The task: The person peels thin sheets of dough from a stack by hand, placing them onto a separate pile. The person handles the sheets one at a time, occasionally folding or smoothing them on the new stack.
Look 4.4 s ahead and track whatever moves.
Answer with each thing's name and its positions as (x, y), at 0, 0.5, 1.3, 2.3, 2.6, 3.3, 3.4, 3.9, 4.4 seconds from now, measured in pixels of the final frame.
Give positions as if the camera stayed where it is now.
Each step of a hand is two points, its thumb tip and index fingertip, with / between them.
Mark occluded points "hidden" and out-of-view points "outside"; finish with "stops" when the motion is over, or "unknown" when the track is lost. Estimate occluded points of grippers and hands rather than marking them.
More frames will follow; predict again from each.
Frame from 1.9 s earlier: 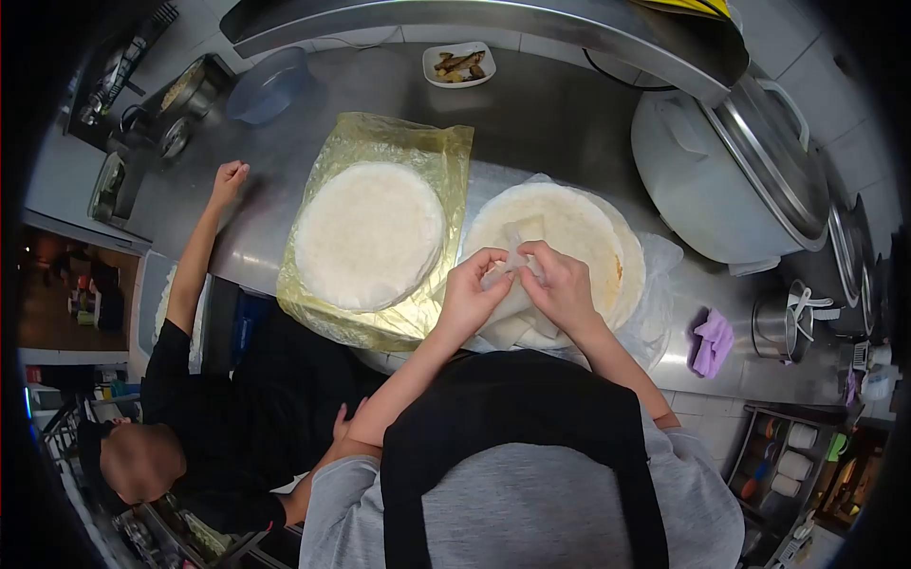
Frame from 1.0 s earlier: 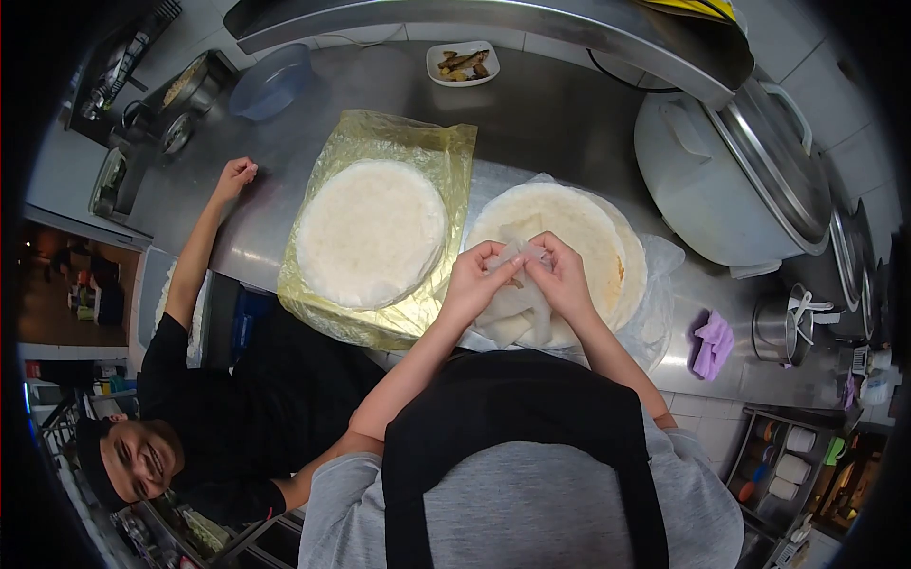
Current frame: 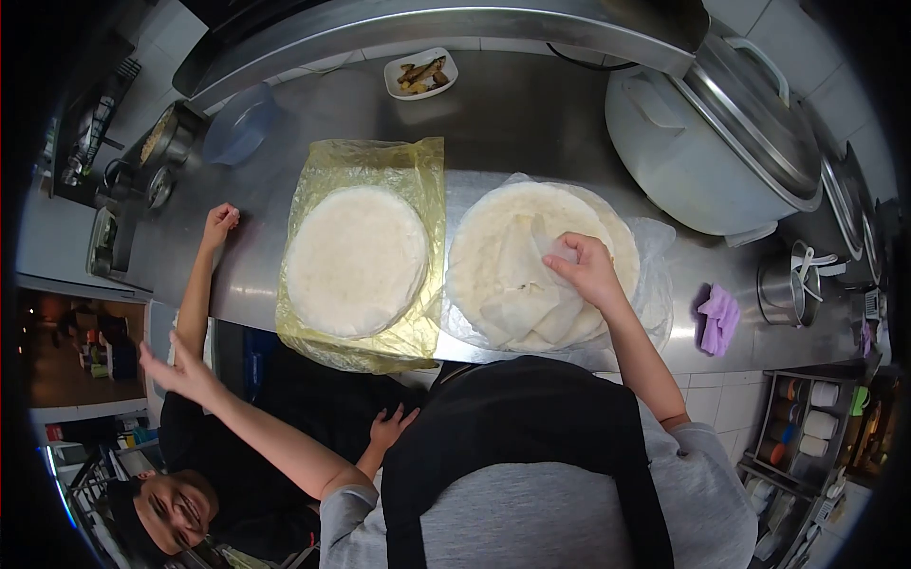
thin translucent dough sheet: (521, 287) (534, 300) (534, 299) (539, 291) (541, 291) (531, 287) (522, 284) (479, 277) (470, 275)
thin translucent dough sheet: (538, 283) (548, 298) (550, 296) (560, 280) (562, 280) (562, 277) (566, 275) (585, 274) (593, 275)
left hand: (165, 336)/(140, 347) (541, 269)/(525, 251) (542, 253)/(524, 249) (529, 262)/(525, 262) (535, 263)/(530, 257) (511, 256)/(507, 256) (487, 253)/(487, 258) (416, 257)/(425, 260) (432, 268)/(439, 261)
right hand: (548, 253)/(552, 251) (546, 265)/(549, 268) (560, 253)/(560, 256) (574, 253)/(578, 252) (556, 257)/(560, 252) (567, 251)/(569, 249) (585, 242)/(583, 243) (632, 240)/(626, 240) (633, 242)/(628, 239)

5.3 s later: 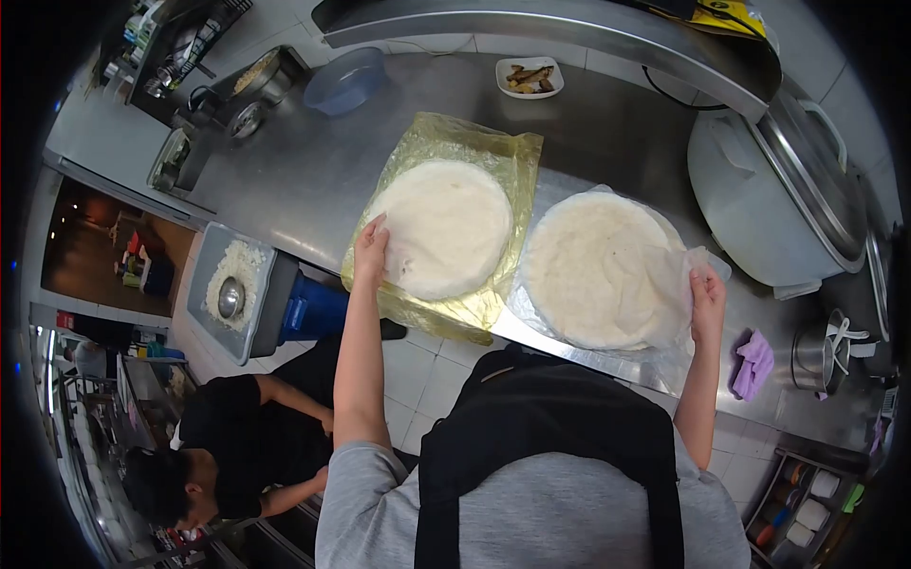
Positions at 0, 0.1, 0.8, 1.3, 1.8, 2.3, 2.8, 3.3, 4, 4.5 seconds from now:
thin translucent dough sheet: (663, 292) (664, 292) (665, 295) (673, 295) (670, 306) (664, 297) (588, 247) (415, 232) (440, 227) (442, 227)
left hand: (387, 228)/(385, 215) (377, 220)/(374, 206) (411, 179)/(412, 172) (418, 178)/(418, 172) (416, 168)/(414, 164) (492, 216)/(477, 181) (526, 263)/(562, 245) (345, 232)/(352, 211) (389, 248)/(385, 231) (451, 239)/(434, 207)
right hand: (692, 270)/(685, 260) (690, 268)/(682, 258) (690, 279)/(685, 266) (693, 277)/(687, 269) (684, 280)/(682, 269) (678, 273)/(678, 254) (624, 204)/(579, 171) (461, 148)/(440, 142) (492, 197)/(484, 185) (609, 222)/(610, 203)

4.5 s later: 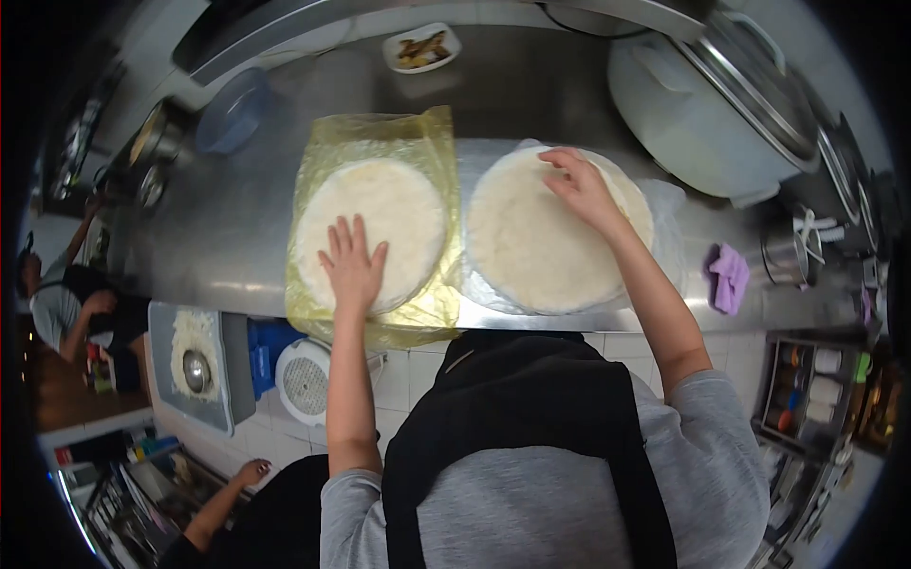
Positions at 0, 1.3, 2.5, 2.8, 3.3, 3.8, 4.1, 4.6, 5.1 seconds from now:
stack of round dough sheets: (552, 230) (614, 237) (573, 214) (572, 209) (571, 209) (571, 210) (565, 212) (567, 214) (568, 219)
thin dough sheet with a browned edge: hidden (622, 237) (577, 208) (577, 202) (576, 202) (574, 202) (569, 205) stops
left hand: (385, 244)/(358, 216) (475, 166)/(543, 156) (553, 273)/(533, 230) (539, 255)/(523, 220) (534, 253)/(522, 227) (553, 257)/(522, 215) (545, 267)/(517, 222) (529, 254)/(515, 222) (526, 252)/(526, 236)
right hand: (548, 179)/(543, 158) (713, 229)/(701, 206) (586, 289)/(583, 256) (578, 282)/(577, 255) (581, 270)/(577, 255) (569, 254)/(570, 252) (554, 260)/(554, 258) (553, 238)/(555, 237) (550, 223)/(553, 217)

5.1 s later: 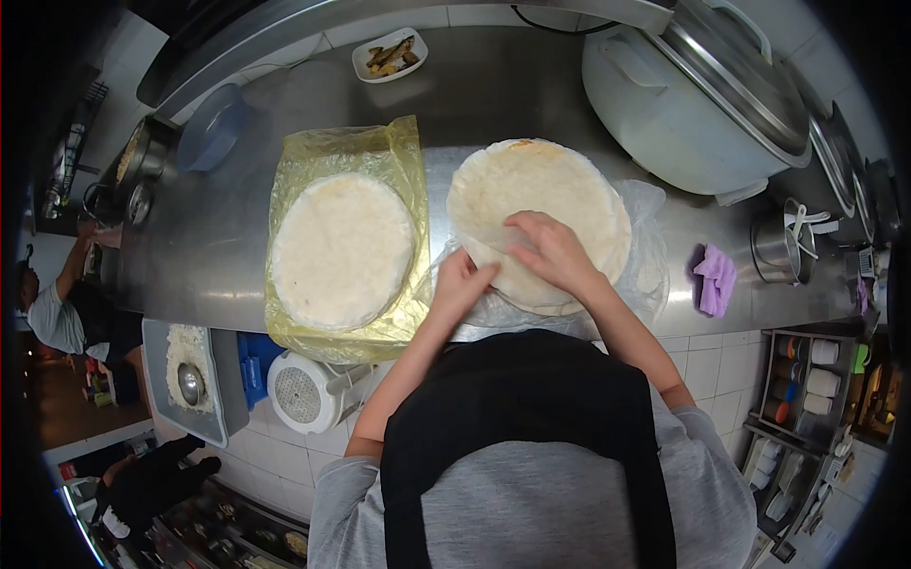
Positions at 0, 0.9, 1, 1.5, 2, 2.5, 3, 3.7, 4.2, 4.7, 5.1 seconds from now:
thin dough sheet with a browned edge: (538, 218) (539, 222) (544, 225) (541, 231) (544, 234) (540, 238) (543, 241) (548, 236) stops
left hand: (494, 264)/(495, 246) (473, 242)/(476, 218) (479, 248)/(480, 217) (483, 225)/(471, 198) (491, 232)/(492, 217) (490, 241)/(493, 216) (494, 221)/(476, 171) (592, 292)/(592, 285) (593, 265)/(586, 258) (576, 236)/(568, 233) (598, 257)/(597, 246)
right hand: (514, 235)/(518, 228) (509, 211)/(521, 212) (498, 219)/(509, 218) (505, 235)/(512, 234) (503, 216)/(512, 210) (521, 210)/(533, 208) (541, 206)/(543, 197) (599, 296)/(603, 310) (588, 297)/(601, 276) (602, 272)/(605, 256) (606, 272)/(613, 261)

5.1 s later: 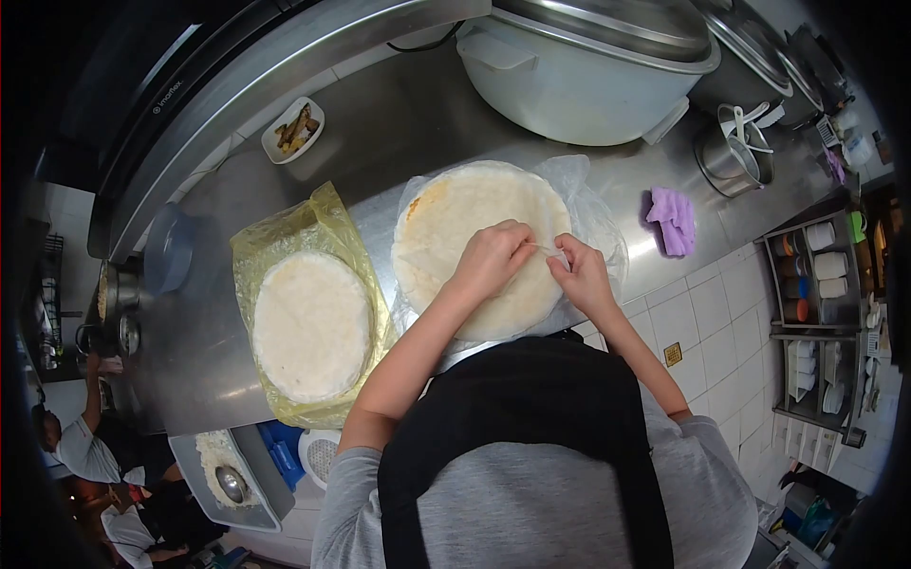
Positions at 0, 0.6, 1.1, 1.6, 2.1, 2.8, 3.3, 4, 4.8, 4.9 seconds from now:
thin dough sheet with a browned edge: (483, 245) (480, 244) (479, 246) (470, 248) (455, 243) (445, 251) (453, 236) (418, 229) (411, 231) (406, 230)
left hand: (534, 251)/(530, 239) (537, 238)/(532, 225) (500, 236)/(498, 236) (499, 224)/(490, 210) (484, 216)/(471, 212) (456, 259)/(433, 221) (479, 280)/(480, 270) (360, 209)/(370, 212) (429, 263)/(419, 251) (420, 254)/(411, 248)
right hand: (550, 260)/(554, 247) (538, 249)/(546, 227) (539, 239)/(543, 221) (532, 233)/(537, 218) (540, 225)/(552, 216) (542, 225)/(550, 199) (507, 288)/(508, 259) (511, 290)/(506, 259) (478, 292)/(468, 268) (467, 302)/(454, 280)

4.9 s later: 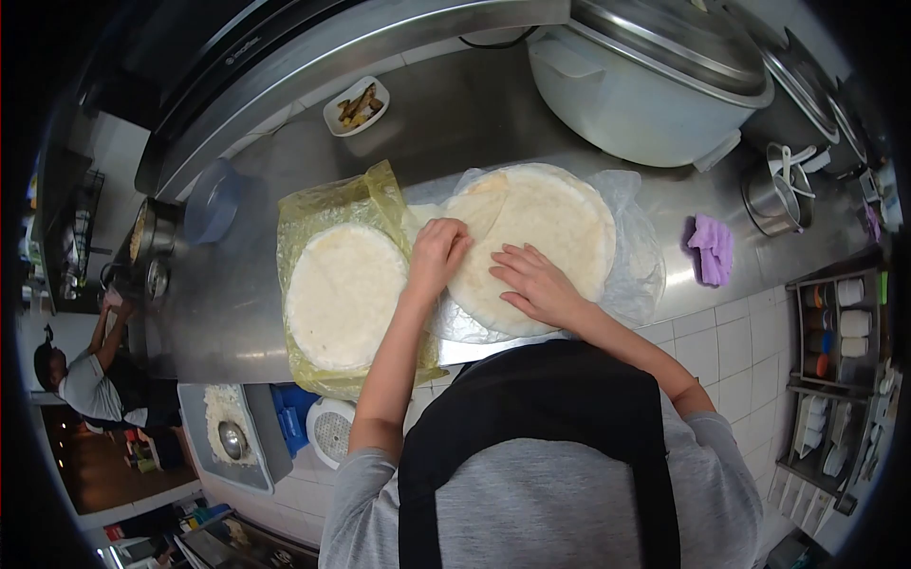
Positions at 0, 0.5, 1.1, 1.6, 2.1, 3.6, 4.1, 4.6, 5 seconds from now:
thin dough sheet with a browned edge: (458, 216) (447, 206) (437, 209) (441, 195) (450, 190) (481, 197) (412, 273) (340, 391) (235, 288)
left hand: (469, 242)/(461, 235) (463, 177)/(459, 177) (424, 210)/(420, 205) (454, 236)/(441, 219) (456, 238)/(442, 221) (472, 226)/(422, 179) (355, 271)/(356, 276) (265, 335)/(263, 333) (215, 324)/(207, 311)
right hand: (507, 295)/(499, 272) (510, 297)/(498, 272) (456, 229)/(455, 212) (454, 180)/(466, 182) (470, 160)/(475, 157) (493, 139)/(466, 169) (421, 228)/(414, 244) (348, 331)/(345, 315) (256, 242)/(245, 242)

